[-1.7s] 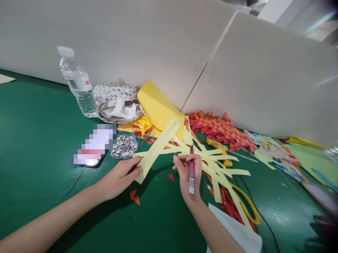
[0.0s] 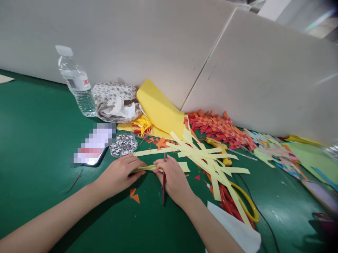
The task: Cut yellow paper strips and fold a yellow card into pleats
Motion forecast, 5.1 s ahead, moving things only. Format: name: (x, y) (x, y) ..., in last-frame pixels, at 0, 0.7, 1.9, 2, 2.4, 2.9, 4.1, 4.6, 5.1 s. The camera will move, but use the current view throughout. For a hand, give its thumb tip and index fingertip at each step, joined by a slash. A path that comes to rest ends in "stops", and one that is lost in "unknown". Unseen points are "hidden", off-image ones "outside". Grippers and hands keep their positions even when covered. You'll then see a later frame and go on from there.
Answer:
pink craft knife: (164, 180) (163, 184) (164, 182) (163, 182) (167, 182) (191, 176) (185, 163) (173, 165) (169, 164)
wide pale yellow paper strip: (158, 168) (159, 171) (161, 169) (159, 169) (158, 170) (157, 168) (157, 167) (155, 171) (152, 173)
left hand: (143, 170)/(145, 169) (144, 170)/(146, 173) (144, 169)/(145, 168) (146, 171)/(145, 167) (145, 173)/(144, 173) (144, 170)/(144, 170) (135, 172)/(139, 170) (134, 177)/(139, 176) (134, 177)/(141, 175)
right hand: (158, 170)/(155, 171) (162, 174)/(157, 180) (166, 170)/(159, 175) (166, 170)/(158, 175) (151, 184)/(162, 176) (186, 162)/(173, 158) (167, 162)/(170, 165) (157, 166)/(162, 170) (154, 167)/(158, 170)

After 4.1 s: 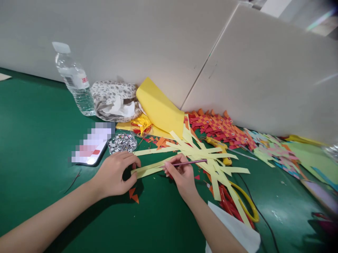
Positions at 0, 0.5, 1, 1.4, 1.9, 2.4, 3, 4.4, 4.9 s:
pink craft knife: (185, 163) (173, 165) (169, 164) (175, 160) (182, 158) (184, 158) (167, 165) (171, 163) (182, 161)
wide pale yellow paper strip: (156, 167) (154, 171) (152, 173) (155, 170) (156, 170) (156, 170) (151, 173) (153, 172) (158, 168)
right hand: (166, 162)/(170, 165) (156, 166)/(162, 170) (153, 166)/(158, 170) (160, 162)/(166, 166) (168, 157)/(173, 163) (169, 157)/(174, 163) (151, 167)/(156, 172) (155, 164)/(160, 170) (166, 160)/(170, 166)

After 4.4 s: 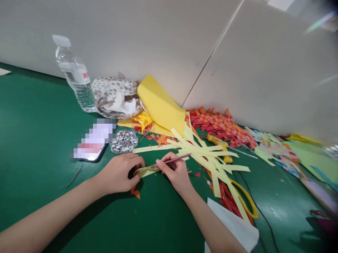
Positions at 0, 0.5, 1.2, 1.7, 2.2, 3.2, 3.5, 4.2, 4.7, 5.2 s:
pink craft knife: (173, 160) (184, 158) (171, 163) (169, 164) (169, 164) (168, 166) (168, 166) (168, 166) (168, 165) (172, 163)
right hand: (157, 161)/(162, 166) (168, 156)/(171, 163) (154, 163)/(160, 169) (152, 165)/(157, 170) (152, 165)/(158, 169) (152, 167)/(156, 171) (152, 167)/(156, 171) (151, 167)/(157, 170) (151, 167)/(156, 171) (157, 162)/(163, 169)

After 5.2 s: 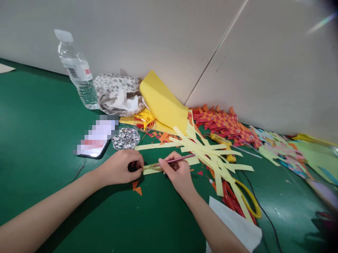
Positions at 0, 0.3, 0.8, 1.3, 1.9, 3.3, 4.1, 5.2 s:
right hand: (160, 159)/(166, 166) (155, 163)/(161, 168) (154, 164)/(158, 168) (156, 162)/(161, 168) (164, 157)/(169, 164) (153, 164)/(157, 168) (165, 157)/(171, 163) (160, 160)/(165, 165)

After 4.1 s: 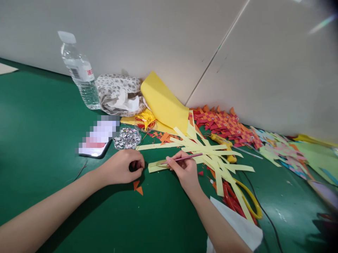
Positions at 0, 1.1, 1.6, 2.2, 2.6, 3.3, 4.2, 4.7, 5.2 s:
pink craft knife: (182, 159) (177, 160) (182, 159) (177, 161) (180, 159) (178, 161) (183, 163) (179, 164) (173, 169)
wide pale yellow paper strip: (164, 165) (160, 166) (162, 166) (160, 166) (161, 166) (160, 166) (153, 140) (159, 147) (155, 155)
left hand: (139, 169)/(141, 171) (144, 165)/(143, 167) (144, 165)/(143, 167) (144, 165)/(143, 167) (144, 165)/(143, 168) (145, 165)/(143, 167) (149, 153)/(145, 154) (155, 163)/(152, 166) (154, 160)/(154, 160)
right hand: (167, 157)/(172, 164) (161, 160)/(166, 165) (166, 157)/(171, 163) (163, 160)/(167, 165) (165, 157)/(169, 165) (162, 161)/(167, 166) (166, 158)/(173, 160) (159, 163)/(173, 162) (152, 176)/(166, 172)

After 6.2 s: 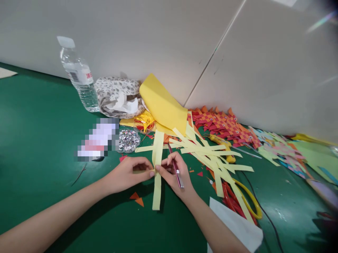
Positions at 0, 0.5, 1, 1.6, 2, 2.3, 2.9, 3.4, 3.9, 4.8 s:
pink craft knife: (176, 167) (176, 166) (177, 166) (190, 175) (189, 172) (189, 177) (189, 172) (185, 163) (174, 158) (177, 157)
wide pale yellow paper strip: (157, 165) (157, 161) (155, 163) (148, 138) (150, 160) (154, 166) (157, 157) (154, 161) stops
left hand: (155, 173)/(152, 176) (154, 171)/(147, 176) (153, 164)/(151, 169) (131, 142)/(140, 136) (145, 160)/(150, 156) (139, 162)/(153, 163) (142, 159)/(149, 153) (142, 157)/(146, 156) (142, 157)/(147, 156) (143, 158)/(147, 159)
right hand: (156, 170)/(170, 165) (157, 168)/(170, 166) (158, 167)/(169, 164) (182, 170)/(183, 163) (179, 164)/(178, 166) (180, 166)/(173, 165) (183, 162)/(177, 153) (170, 155)/(174, 161) (161, 155)/(167, 160) (163, 153)/(170, 160)

